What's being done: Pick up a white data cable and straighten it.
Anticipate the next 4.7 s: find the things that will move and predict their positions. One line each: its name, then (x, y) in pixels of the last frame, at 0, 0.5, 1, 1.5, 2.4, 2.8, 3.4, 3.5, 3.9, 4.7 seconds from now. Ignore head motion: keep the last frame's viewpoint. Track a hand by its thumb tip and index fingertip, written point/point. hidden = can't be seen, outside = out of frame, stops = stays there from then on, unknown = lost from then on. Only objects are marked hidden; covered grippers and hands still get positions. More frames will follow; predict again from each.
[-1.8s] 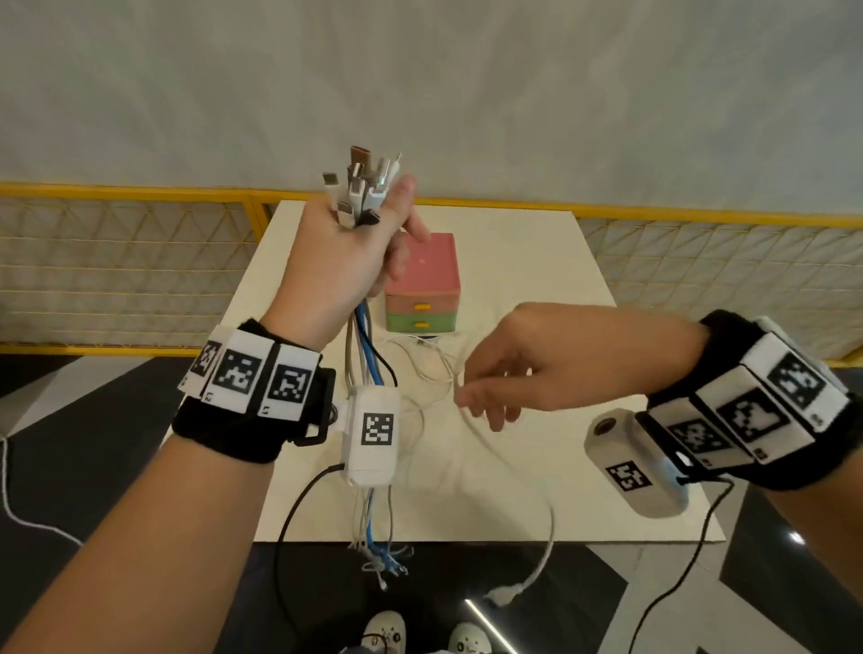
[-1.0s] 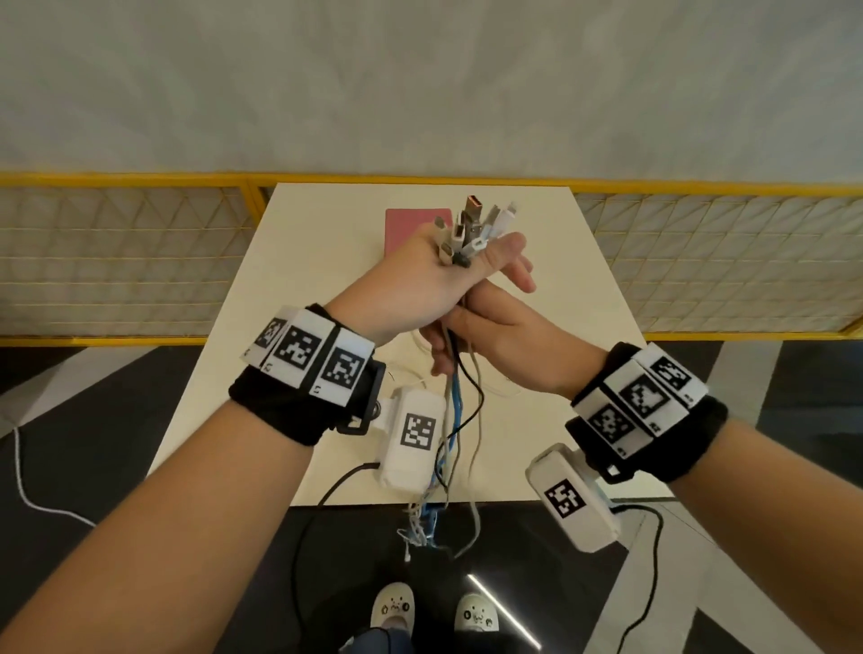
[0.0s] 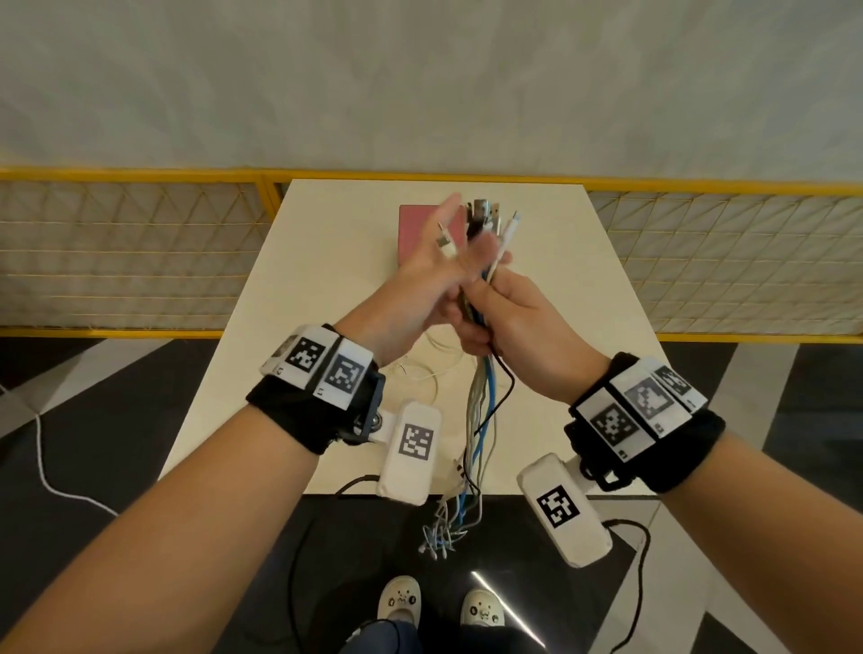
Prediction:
bundle of data cables: (481, 371) (451, 345) (436, 333) (337, 340) (340, 376) (380, 355) (379, 271) (373, 276) (382, 291) (393, 292)
white data cable: hidden hidden hidden (487, 304) (459, 321) (487, 287) (449, 243) (452, 213) (467, 78) (536, 189)
left hand: (512, 228)/(481, 212) (474, 181)/(470, 249) (433, 133)/(420, 203) (361, 211)/(352, 252) (362, 281)/(376, 292) (404, 247)/(419, 277) (395, 108)/(401, 143) (417, 135)/(428, 146) (450, 158)/(455, 199) (426, 148)/(457, 131)
right hand: (460, 274)/(454, 305) (444, 299)/(432, 329) (419, 284)/(416, 302) (440, 432)/(412, 412) (389, 397)/(385, 387) (420, 321)/(413, 336) (464, 266)/(466, 288) (465, 228)/(459, 245) (450, 160)/(457, 171) (522, 119)/(526, 145)

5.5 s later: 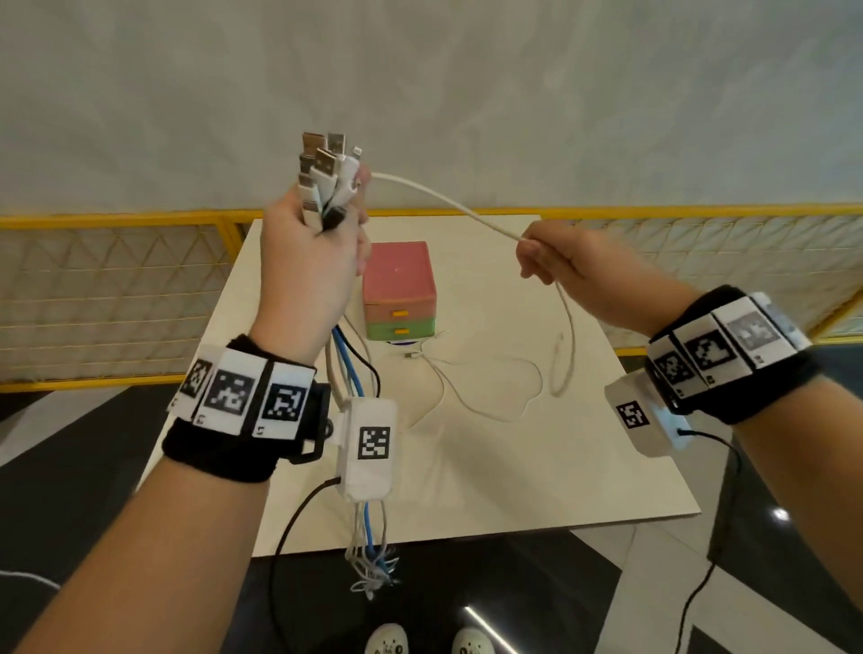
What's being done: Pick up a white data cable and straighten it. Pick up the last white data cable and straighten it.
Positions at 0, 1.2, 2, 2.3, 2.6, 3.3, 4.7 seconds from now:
bundle of data cables: (348, 364) (454, 462) (461, 446) (450, 418) (393, 370) (349, 365) (385, 384)
white data cable: (492, 227) (475, 604) hidden hidden hidden hidden hidden
thin white data cable: (485, 414) (485, 414) (485, 414) (485, 414) (485, 414) (440, 395) (471, 395)
left hand: (356, 171)/(370, 196) (479, 296)/(504, 322) (488, 257)/(468, 265) (476, 266)/(478, 338) (368, 198)/(356, 258) (361, 254)/(349, 290) (399, 255)/(410, 279)
right hand: (530, 240)/(533, 271) (420, 370)/(420, 388) (432, 352)/(430, 380) (423, 330)/(420, 354) (397, 401)/(402, 409) (433, 367)/(422, 356) (412, 334)/(403, 359)

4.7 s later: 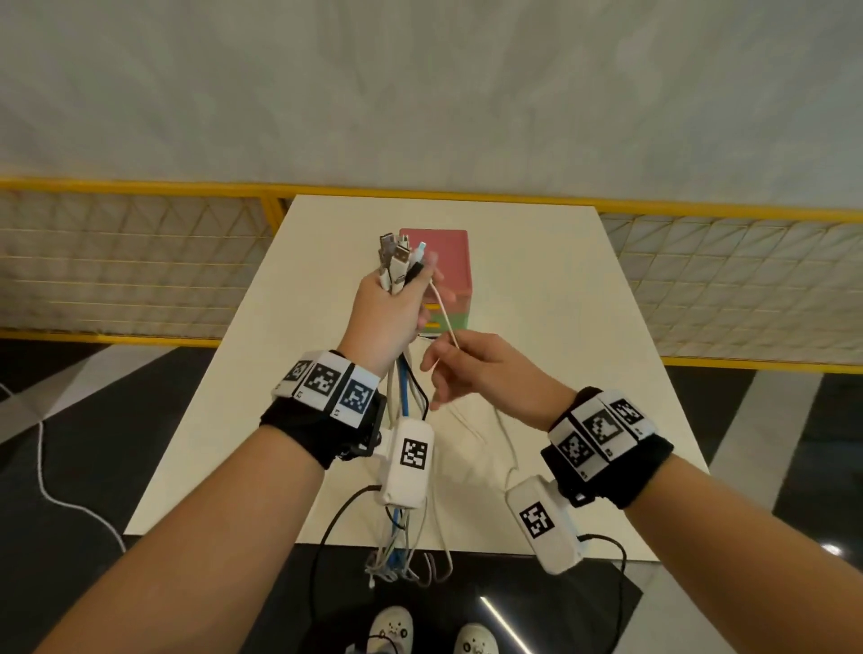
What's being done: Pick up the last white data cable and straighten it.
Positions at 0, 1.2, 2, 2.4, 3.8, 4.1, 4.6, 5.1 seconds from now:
bundle of data cables: (403, 391) (381, 420) (340, 397) (336, 417) (479, 482) (489, 460) (480, 441) (492, 433)
thin white data cable: (496, 415) (543, 413) (538, 351) (572, 489) hidden hidden hidden hidden
left hand: (431, 251)/(441, 279) (473, 286)/(455, 327) (371, 208)/(367, 254) (370, 245)/(374, 283) (546, 322)/(528, 308) (516, 315)/(494, 229) (528, 246)/(522, 297) (552, 266)/(533, 270)
right hand: (438, 340)/(425, 366) (499, 321)/(499, 351) (542, 332)/(506, 348) (507, 329)/(454, 294) (451, 384)/(480, 405) (468, 337)/(510, 382) (444, 332)/(469, 366) (442, 345)/(470, 331)

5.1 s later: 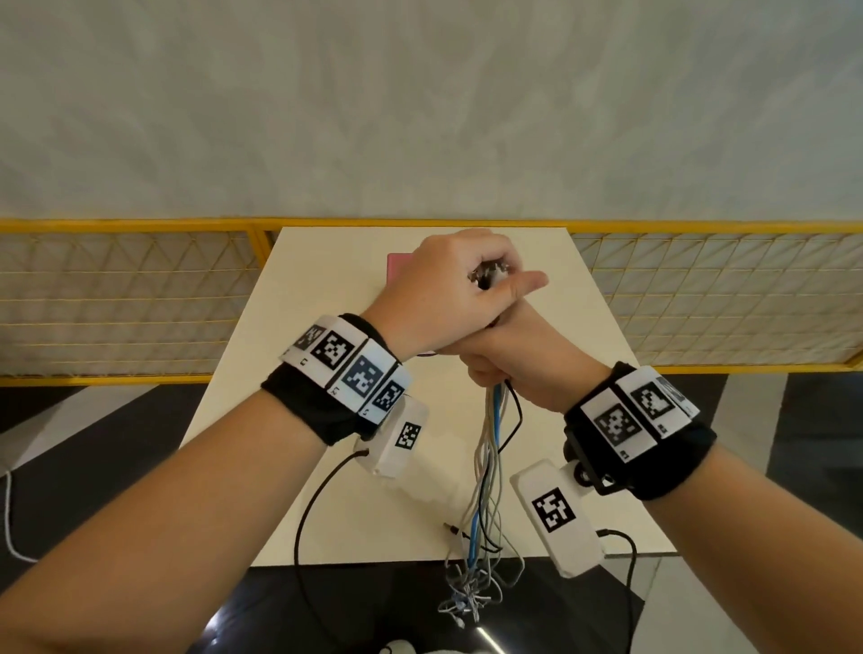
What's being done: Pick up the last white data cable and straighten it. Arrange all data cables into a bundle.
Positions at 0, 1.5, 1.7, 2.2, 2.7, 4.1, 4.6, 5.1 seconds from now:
bundle of data cables: (495, 425) (483, 397) (479, 390) (499, 442) (462, 360) (517, 385) (496, 314) (444, 222)
left hand: (537, 271)/(520, 277) (439, 179)/(446, 156) (392, 172)/(398, 155) (481, 286)/(479, 309) (343, 187)/(357, 184) (447, 221)/(461, 242) (455, 258)/(432, 271) (372, 119)/(375, 170)
right hand: (444, 348)/(469, 332) (455, 296)/(458, 339) (453, 334)/(459, 371) (439, 336)/(444, 367) (465, 371)/(460, 394) (434, 277)/(429, 289) (447, 263)/(442, 219) (444, 314)/(444, 307)

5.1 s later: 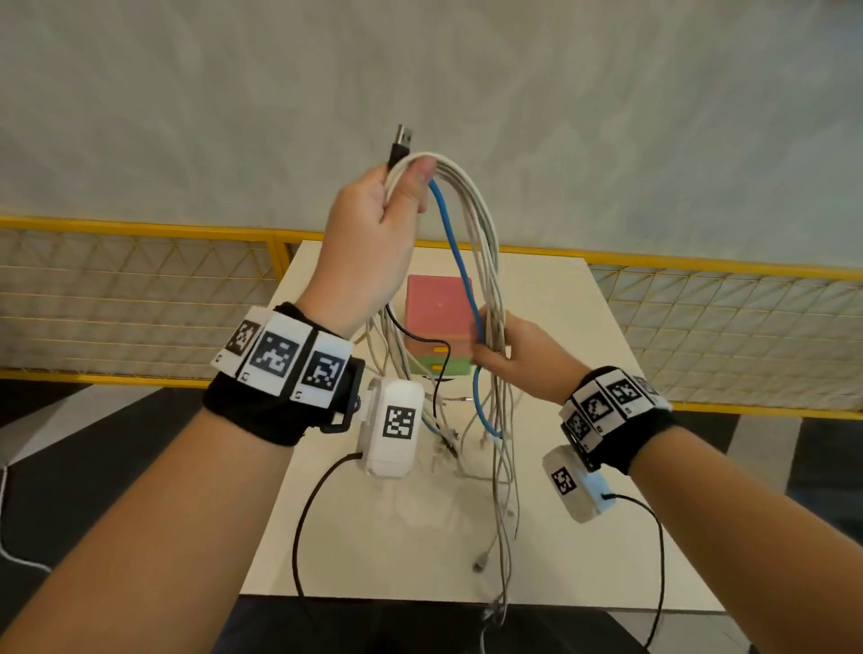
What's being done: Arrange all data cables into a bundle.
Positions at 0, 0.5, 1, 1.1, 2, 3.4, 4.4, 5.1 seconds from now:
bundle of data cables: (483, 256) (468, 239) (464, 257) (454, 259) (489, 283) (555, 357) (519, 413) (512, 427)
left hand: (426, 154)/(423, 203) (393, 131)/(394, 186) (435, 168)/(425, 212) (416, 157)/(410, 204) (469, 257)/(460, 289) (482, 340)/(484, 347) (505, 349)/(502, 358) (477, 360)/(481, 365)
right hand: (471, 346)/(472, 339) (489, 366)/(491, 312) (450, 305)/(442, 308) (450, 325)/(448, 330) (521, 321)/(526, 230) (505, 355)/(466, 310) (506, 347)/(489, 328) (478, 364)/(455, 326)

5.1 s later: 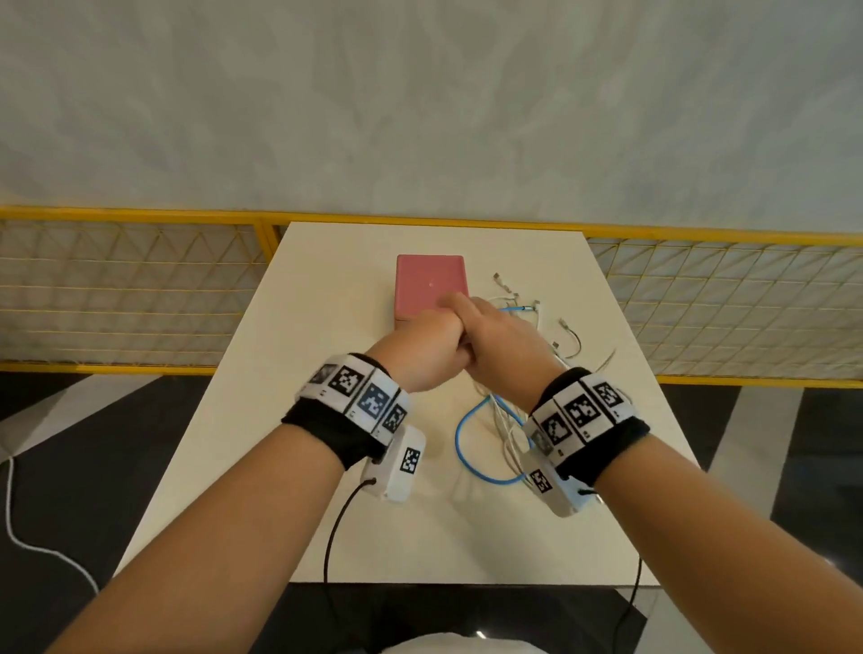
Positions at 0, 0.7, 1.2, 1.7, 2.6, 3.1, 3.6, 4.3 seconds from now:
bundle of data cables: (502, 411) (500, 402) (507, 406) (508, 403) (514, 403) (505, 322) (494, 294) (473, 335)
left hand: (464, 342)/(469, 347) (502, 287)/(491, 293) (544, 313)/(511, 308) (518, 271)/(493, 293) (501, 383)/(491, 309) (435, 246)/(438, 285) (426, 215)/(441, 251) (492, 273)/(509, 296)
right hand: (465, 347)/(440, 307) (477, 335)/(469, 341) (465, 327)/(464, 324) (453, 325)/(454, 307) (462, 350)/(470, 368) (486, 313)/(474, 305) (482, 298)/(471, 307) (443, 352)/(437, 334)

